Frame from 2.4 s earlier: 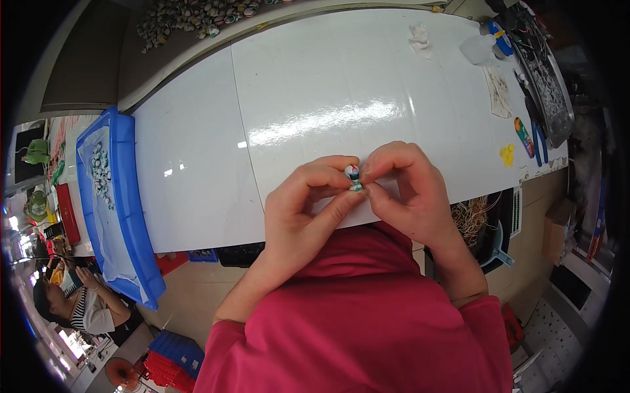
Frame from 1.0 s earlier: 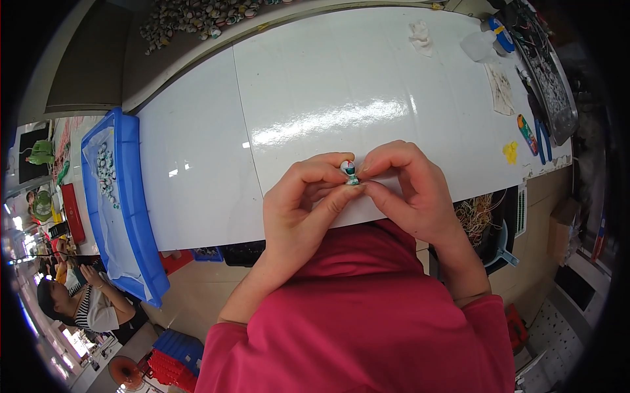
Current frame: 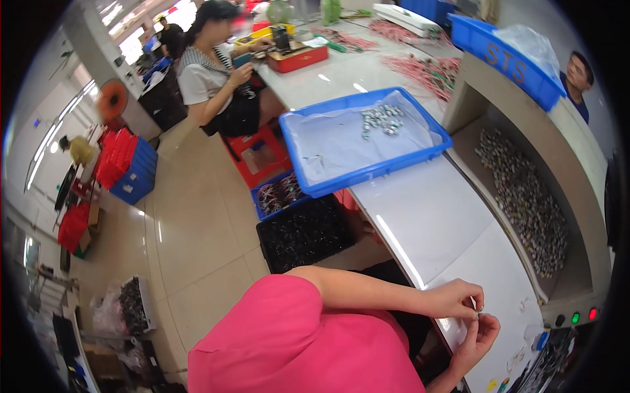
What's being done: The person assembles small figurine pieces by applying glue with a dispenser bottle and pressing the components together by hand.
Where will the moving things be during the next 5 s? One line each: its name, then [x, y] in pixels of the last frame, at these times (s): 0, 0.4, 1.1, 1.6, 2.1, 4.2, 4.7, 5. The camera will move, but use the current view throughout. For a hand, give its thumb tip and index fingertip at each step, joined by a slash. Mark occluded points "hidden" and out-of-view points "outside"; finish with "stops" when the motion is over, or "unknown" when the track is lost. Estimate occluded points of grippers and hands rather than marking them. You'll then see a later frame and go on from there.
white and teal figurine: [474, 306] [472, 309] [486, 300] [498, 308] [494, 316] stops

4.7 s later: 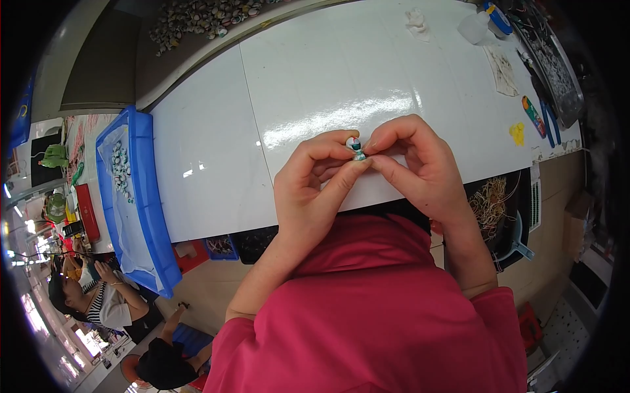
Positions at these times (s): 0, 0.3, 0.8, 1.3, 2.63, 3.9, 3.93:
white and teal figurine: [355, 148] [354, 149] [362, 149] [367, 145] hidden [109, 189] [109, 189]
left hand: [359, 166]/[347, 152] [358, 167]/[346, 152] [358, 168]/[343, 136] [350, 170]/[352, 131] [106, 155]/[102, 144] [332, 186]/[336, 144] [333, 187]/[337, 145]

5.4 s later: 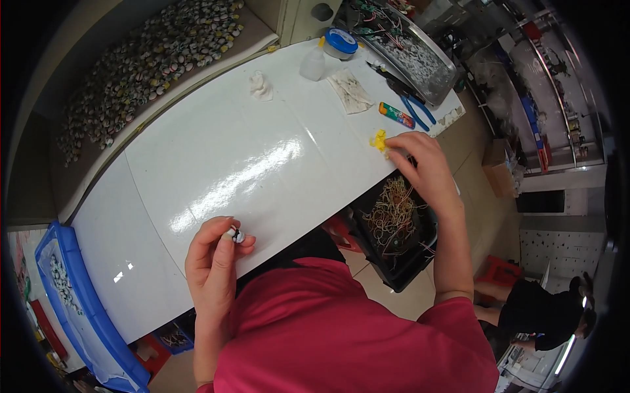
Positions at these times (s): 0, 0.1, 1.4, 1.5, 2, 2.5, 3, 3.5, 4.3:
white and black figurine: [235, 235] [234, 235] [232, 240] [232, 241] [233, 241] [224, 247] [211, 252] stops
glue bottle with yellow nozzle: [313, 64] [313, 64] [313, 64] [313, 64] [313, 64] [313, 64] [311, 67] [353, 128] [317, 225]
tiny yellow figurine part: hidden hidden [398, 153] [393, 150] [388, 139] hidden hidden hidden hidden
left hand: [225, 240]/[227, 223] [224, 241]/[226, 222] [224, 247]/[225, 228] [224, 248]/[226, 229] [225, 248]/[227, 228] [226, 258]/[216, 234] [218, 264]/[208, 237] [215, 263]/[206, 237] [220, 264]/[210, 245]
right hand: [399, 151]/[397, 140] [400, 144]/[399, 134] [404, 150]/[399, 149] [401, 150]/[397, 146] [393, 147]/[393, 136] [394, 141]/[396, 127] [284, 86]/[302, 71] [301, 162]/[301, 131] [276, 267]/[289, 227]

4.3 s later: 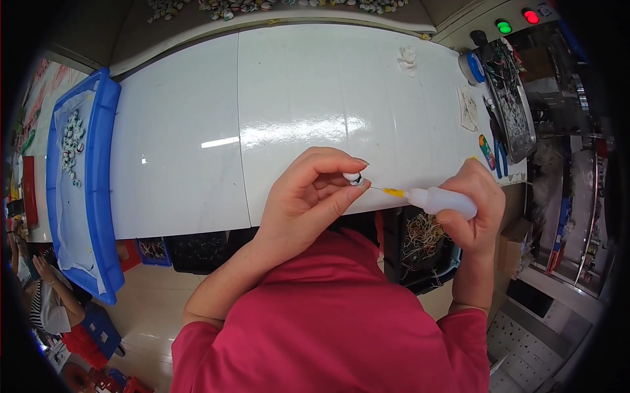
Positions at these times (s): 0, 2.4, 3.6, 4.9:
white and black figurine: [354, 178] [350, 183] [371, 180] [378, 183]
glue bottle with yellow nozzle: [440, 201] hidden [411, 195] [414, 200]
left hand: [353, 192]/[361, 167] [349, 197]/[355, 173] [363, 191]/[374, 168] [368, 195]/[381, 170]

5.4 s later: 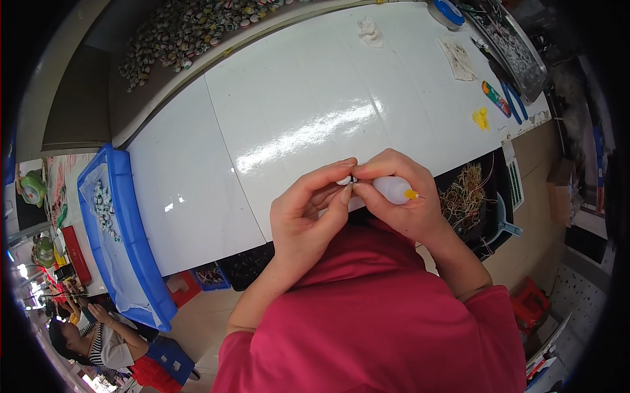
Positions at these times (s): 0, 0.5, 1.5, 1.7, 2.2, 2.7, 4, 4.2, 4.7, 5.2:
glue bottle with yellow nozzle: [393, 189] [394, 190] [391, 190] [391, 192] [399, 181] [400, 168] [401, 169] [400, 167] [402, 165] [406, 178]

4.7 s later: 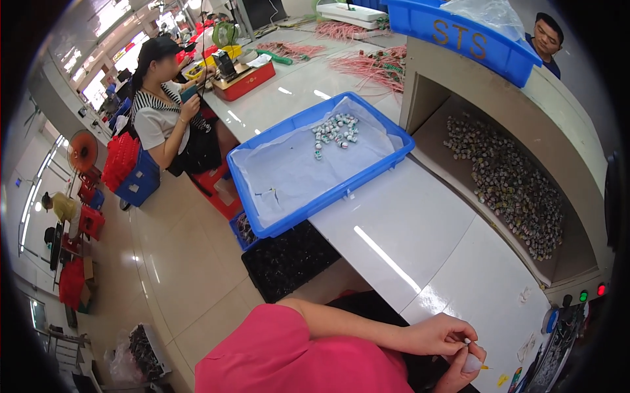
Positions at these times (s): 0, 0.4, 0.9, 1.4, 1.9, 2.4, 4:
glue bottle with yellow nozzle: [471, 364] [469, 369] [465, 368] [466, 368] [467, 369] [470, 370] [475, 377]
right hand: [461, 347]/[468, 345] [460, 351]/[467, 349] [460, 352]/[466, 349] [462, 353]/[468, 350] [464, 355]/[473, 352] [463, 355]/[473, 354] [461, 377]/[479, 372]

